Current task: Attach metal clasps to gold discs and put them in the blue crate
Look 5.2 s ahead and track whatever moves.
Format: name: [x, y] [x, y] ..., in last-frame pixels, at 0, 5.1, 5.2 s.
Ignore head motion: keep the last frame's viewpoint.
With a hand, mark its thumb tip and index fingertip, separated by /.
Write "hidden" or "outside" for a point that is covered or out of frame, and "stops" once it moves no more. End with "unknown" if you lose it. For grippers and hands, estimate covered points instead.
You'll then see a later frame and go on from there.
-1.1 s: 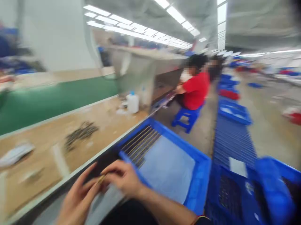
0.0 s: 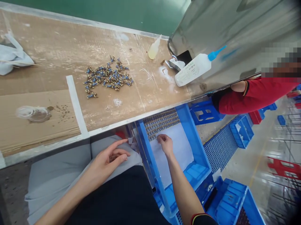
left hand: [127, 154]/[127, 141] outside outside
right hand: [157, 134]/[158, 137] [73, 112]/[83, 109] [68, 116]/[81, 108]

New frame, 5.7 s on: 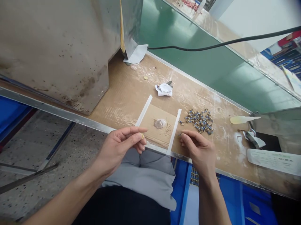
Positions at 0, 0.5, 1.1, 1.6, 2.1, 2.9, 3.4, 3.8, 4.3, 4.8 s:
gold disc: [142, 136] [144, 134] [145, 131] [144, 131] [144, 131] [144, 132] [144, 131] [145, 131] [146, 132] [154, 137]
metal clasp: hidden hidden [167, 124] [161, 123] [161, 123] [161, 122] [164, 121] [167, 120] [168, 122] [158, 138]
left hand: [145, 134]/[148, 131] [148, 136]/[149, 130] [147, 131]/[152, 126] [147, 132]/[153, 126] [147, 131]/[152, 126] [147, 132]/[152, 126] [147, 132]/[152, 126] [148, 133]/[152, 126] [150, 135]/[153, 126] [156, 141]/[162, 132]
right hand: [183, 135]/[182, 133] [184, 134]/[179, 134] [174, 123]/[170, 122] [170, 123]/[163, 123] [169, 122]/[162, 122] [169, 123]/[161, 122] [172, 121]/[166, 119] [174, 120]/[169, 118] [174, 123]/[170, 121] [163, 140]/[161, 138]

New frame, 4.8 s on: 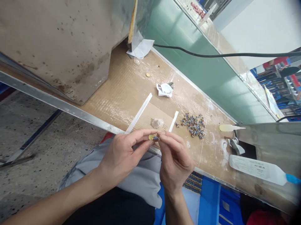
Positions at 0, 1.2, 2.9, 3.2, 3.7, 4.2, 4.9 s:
gold disc: [151, 137] [152, 139] hidden hidden hidden outside [156, 187]
metal clasp: [156, 138] [155, 139] hidden hidden hidden outside [155, 199]
left hand: [153, 141]/[160, 132] [151, 140]/[159, 133] [140, 156]/[147, 143] unknown

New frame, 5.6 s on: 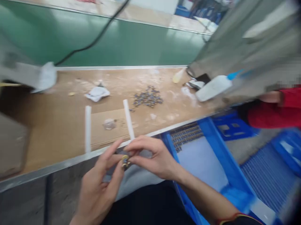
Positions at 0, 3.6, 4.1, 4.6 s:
right hand: [128, 162]/[125, 156] [137, 111]/[136, 113] [139, 114]/[138, 117] [134, 116]/[134, 114]

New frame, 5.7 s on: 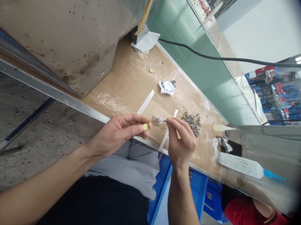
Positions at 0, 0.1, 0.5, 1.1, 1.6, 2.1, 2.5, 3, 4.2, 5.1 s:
gold disc: [145, 126] [145, 126] [145, 126] [145, 126] [145, 126] [156, 136] [157, 139] [156, 140] [161, 141] [159, 139]
metal clasp: [164, 121] [163, 121] [162, 121] [166, 119] [168, 120] [164, 137] [163, 139] [161, 141] [162, 142] [160, 147]
left hand: [147, 128]/[150, 123] [146, 127]/[150, 123] [147, 126]/[150, 123] [148, 126]/[151, 122] [148, 127]/[150, 123] [159, 138]/[160, 132] [161, 140]/[161, 134] [160, 141]/[160, 136] [158, 141]/[170, 139] [154, 140]/[160, 132]
right hand: [172, 123]/[166, 120] [171, 123]/[166, 120] [170, 123]/[164, 120] [174, 121]/[169, 117] [175, 122]/[171, 119] [169, 139]/[170, 138] [167, 141]/[167, 139] [167, 143]/[167, 141] [162, 153]/[164, 152] [166, 149]/[168, 143]

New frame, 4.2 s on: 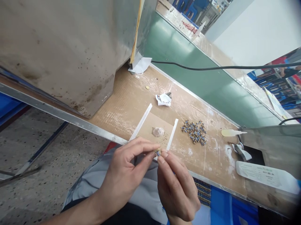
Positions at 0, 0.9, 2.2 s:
gold disc: [158, 152] [157, 151] [213, 204]
metal clasp: [159, 154] [158, 158] [214, 206]
left hand: [155, 152]/[165, 150] [153, 152]/[157, 143] [193, 186]/[187, 166]
right hand: [161, 164]/[159, 163] [165, 160]/[164, 154] [213, 205]/[209, 202]

